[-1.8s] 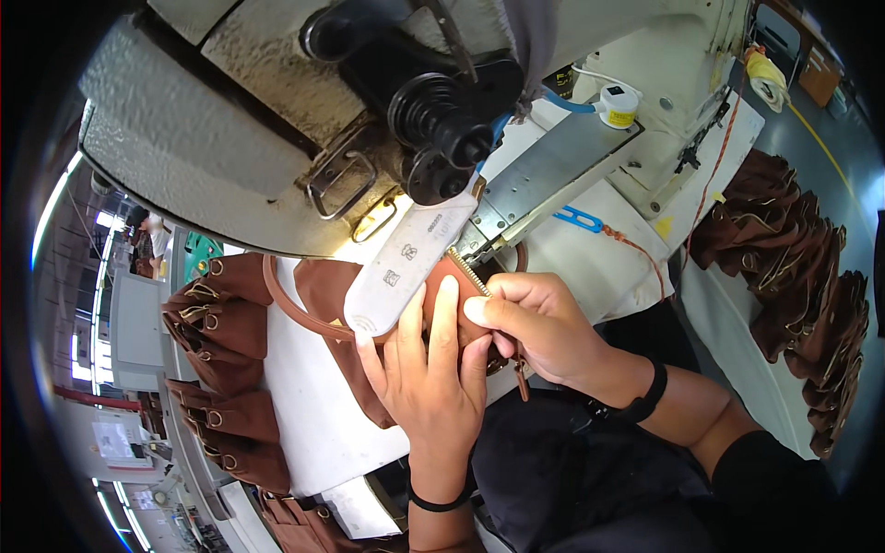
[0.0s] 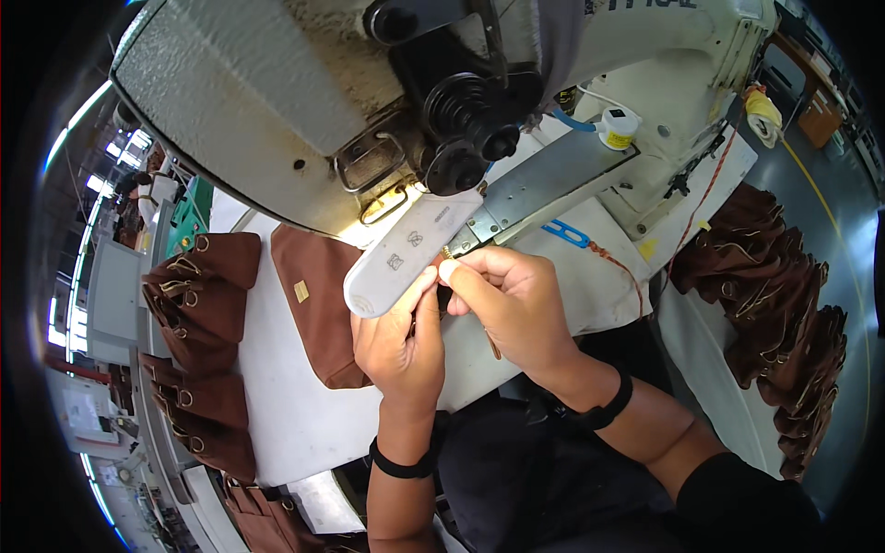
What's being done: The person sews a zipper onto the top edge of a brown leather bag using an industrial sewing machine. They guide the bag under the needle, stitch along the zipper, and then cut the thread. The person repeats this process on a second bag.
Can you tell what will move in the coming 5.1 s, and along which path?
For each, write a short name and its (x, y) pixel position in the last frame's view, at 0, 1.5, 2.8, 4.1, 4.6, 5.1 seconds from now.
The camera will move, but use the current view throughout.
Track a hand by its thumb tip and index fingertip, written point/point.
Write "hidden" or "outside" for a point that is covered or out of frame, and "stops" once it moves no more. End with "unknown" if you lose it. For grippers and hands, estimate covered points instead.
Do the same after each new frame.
brown leather zipper bag: (346, 297) (355, 308) (381, 309) (467, 389) (464, 383) (473, 400)
left hand: (428, 285)/(428, 271) (421, 268)/(418, 252) (413, 267)/(409, 249) (381, 271)/(381, 275) (383, 262)/(385, 269) (385, 276)/(389, 279)
right hand: (450, 271)/(441, 279) (455, 258)/(454, 283) (462, 259)/(461, 277) (465, 212)/(466, 204) (501, 193)/(501, 177) (479, 323)/(445, 304)

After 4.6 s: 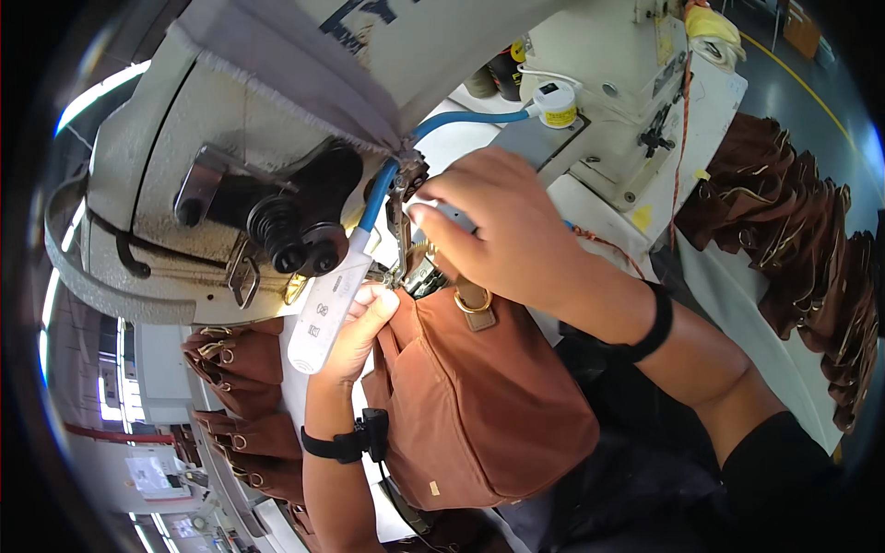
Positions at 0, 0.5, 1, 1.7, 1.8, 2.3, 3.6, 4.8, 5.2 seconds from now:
brown leather zipper bag: (473, 394) (470, 414) (477, 395) (462, 391) (467, 388) (469, 377) (469, 373) (471, 379) (472, 372)
left hand: (372, 298)/(378, 303) (374, 312)/(382, 312) (384, 300)/(390, 308) (399, 296)/(404, 284) (420, 307)/(420, 301) (421, 305)/(406, 271) (427, 304)/(397, 229) (417, 309)/(398, 254) (419, 312)/(397, 240)
right hand: (439, 218)/(437, 201) (436, 353)/(421, 333) (460, 329)/(444, 316) (452, 306)/(468, 308) (456, 305)/(470, 306) (451, 285)/(502, 275) (451, 242)/(430, 244) (435, 268)/(484, 265) (428, 265)/(474, 255)

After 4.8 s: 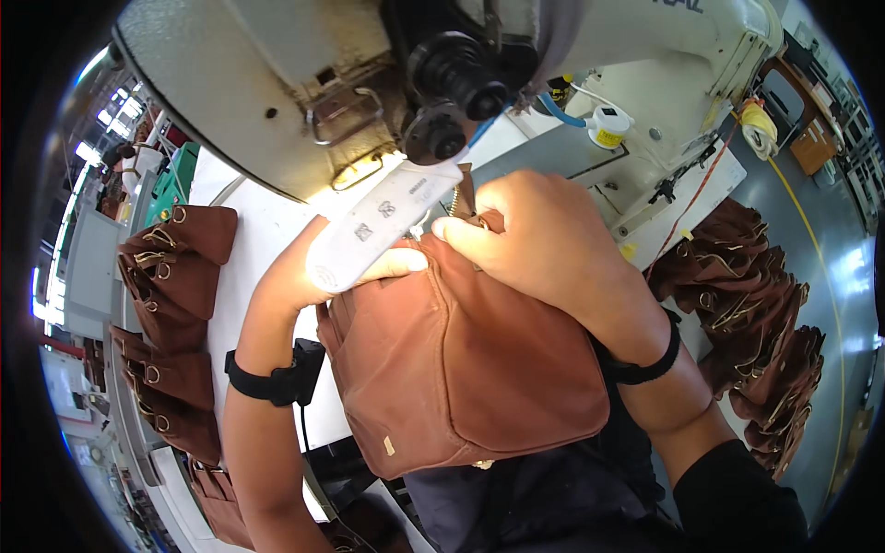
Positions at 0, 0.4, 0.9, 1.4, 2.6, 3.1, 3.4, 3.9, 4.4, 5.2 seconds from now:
brown leather zipper bag: (456, 353) (458, 345) (463, 349) (459, 345) (464, 348) (462, 346) (409, 342) (374, 320) (372, 295) (351, 300)
left hand: (421, 263)/(412, 203) (416, 269)/(414, 190) (415, 252)/(399, 209) (415, 262)/(405, 184) (395, 251)/(363, 250) (395, 251)/(367, 243) (368, 229)/(338, 214) (284, 372)/(299, 330) (278, 299)/(282, 279) (421, 326)/(411, 265)
right hand: (459, 226)/(504, 241) (453, 221)/(498, 228) (453, 223)/(493, 228) (460, 221)/(510, 228) (445, 212)/(507, 213) (449, 216)/(504, 214) (466, 269)/(487, 259) (420, 333)/(434, 324) (424, 336)/(454, 348) (483, 261)/(490, 250)

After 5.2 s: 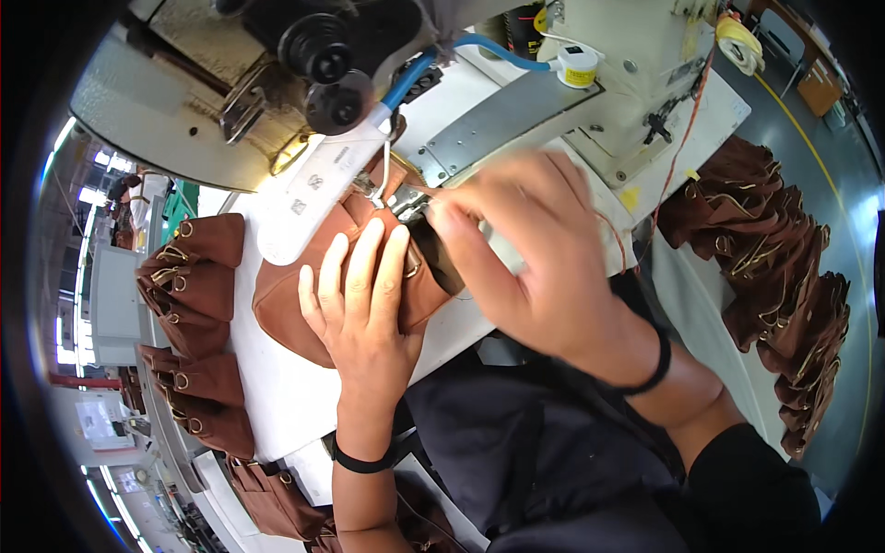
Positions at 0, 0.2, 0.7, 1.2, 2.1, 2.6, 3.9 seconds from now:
brown leather zipper bag: (346, 276) (356, 271) (358, 263) (363, 260) (370, 279) (359, 274) (351, 267)
left hand: (420, 294)/(396, 234) (423, 292)/(396, 234) (413, 284)/(373, 241) (403, 287)/(377, 252) (421, 288)/(389, 231) (411, 289)/(379, 233) (405, 255)/(373, 230)
right hand: (452, 218)/(456, 206) (394, 178)/(415, 162) (509, 248)/(504, 222) (471, 265)/(451, 263) (430, 274)/(397, 248) (424, 278)/(416, 274) (431, 269)/(426, 258)

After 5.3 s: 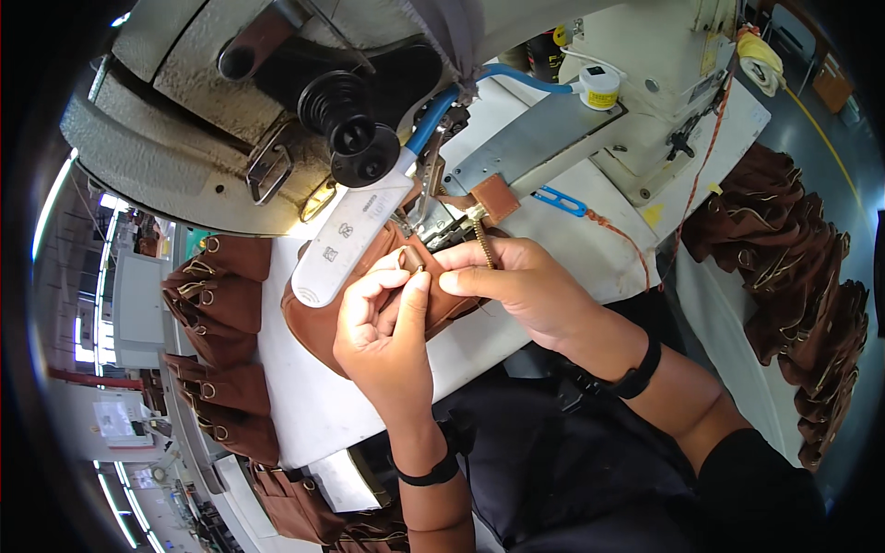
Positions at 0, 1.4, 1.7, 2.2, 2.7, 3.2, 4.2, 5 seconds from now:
brown leather zipper bag: (376, 283) (369, 270) (368, 273) (364, 280) (357, 275) (349, 279) (349, 271) (342, 269)
left hand: (418, 281)/(401, 275) (423, 291)/(410, 268) (441, 308)/(418, 276) (449, 305)/(420, 267) (440, 297)/(408, 251) (414, 296)/(420, 257) (411, 293)/(414, 249) (405, 293)/(406, 246)
right hand: (449, 282)/(424, 271) (461, 275)/(452, 259) (451, 282)/(440, 271) (454, 269)/(453, 277) (437, 246)/(449, 273) (448, 239)/(470, 262) (453, 193)/(451, 218) (465, 247)/(434, 230)

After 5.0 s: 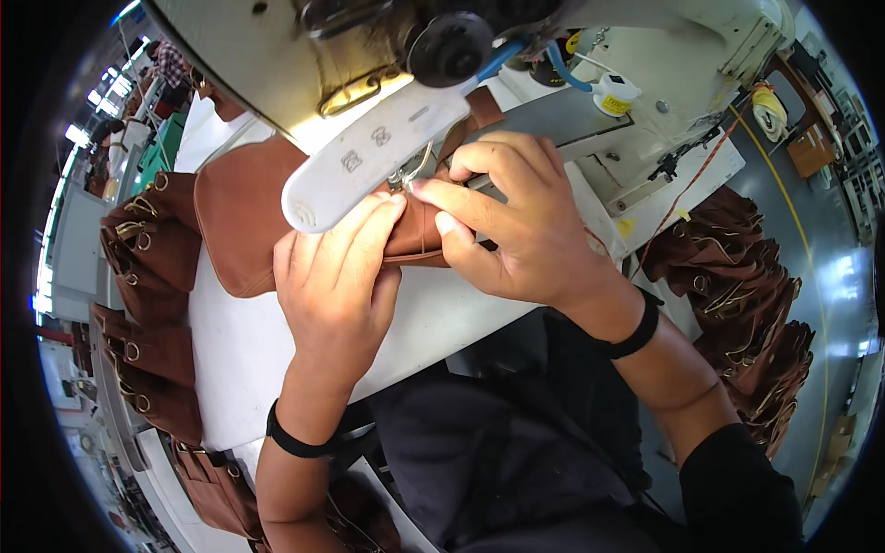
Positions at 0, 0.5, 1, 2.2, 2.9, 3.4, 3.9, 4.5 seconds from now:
brown leather zipper bag: (311, 218) (305, 215) (299, 208) (310, 215) (294, 214) (341, 197) (389, 184) (388, 190)
left hand: (372, 261)/(390, 204) (376, 266)/(390, 215) (383, 264)/(395, 214) (370, 257)/(385, 203) (367, 253)/(380, 206) (426, 274)/(369, 192) (386, 234)/(373, 179) (385, 242)/(393, 206)
right hand: (456, 217)/(429, 191) (451, 219)/(433, 189) (454, 215)/(435, 190) (455, 201)/(434, 183) (445, 198)/(435, 176) (453, 198)/(461, 186) (453, 209)/(456, 197) (413, 147)/(429, 144)

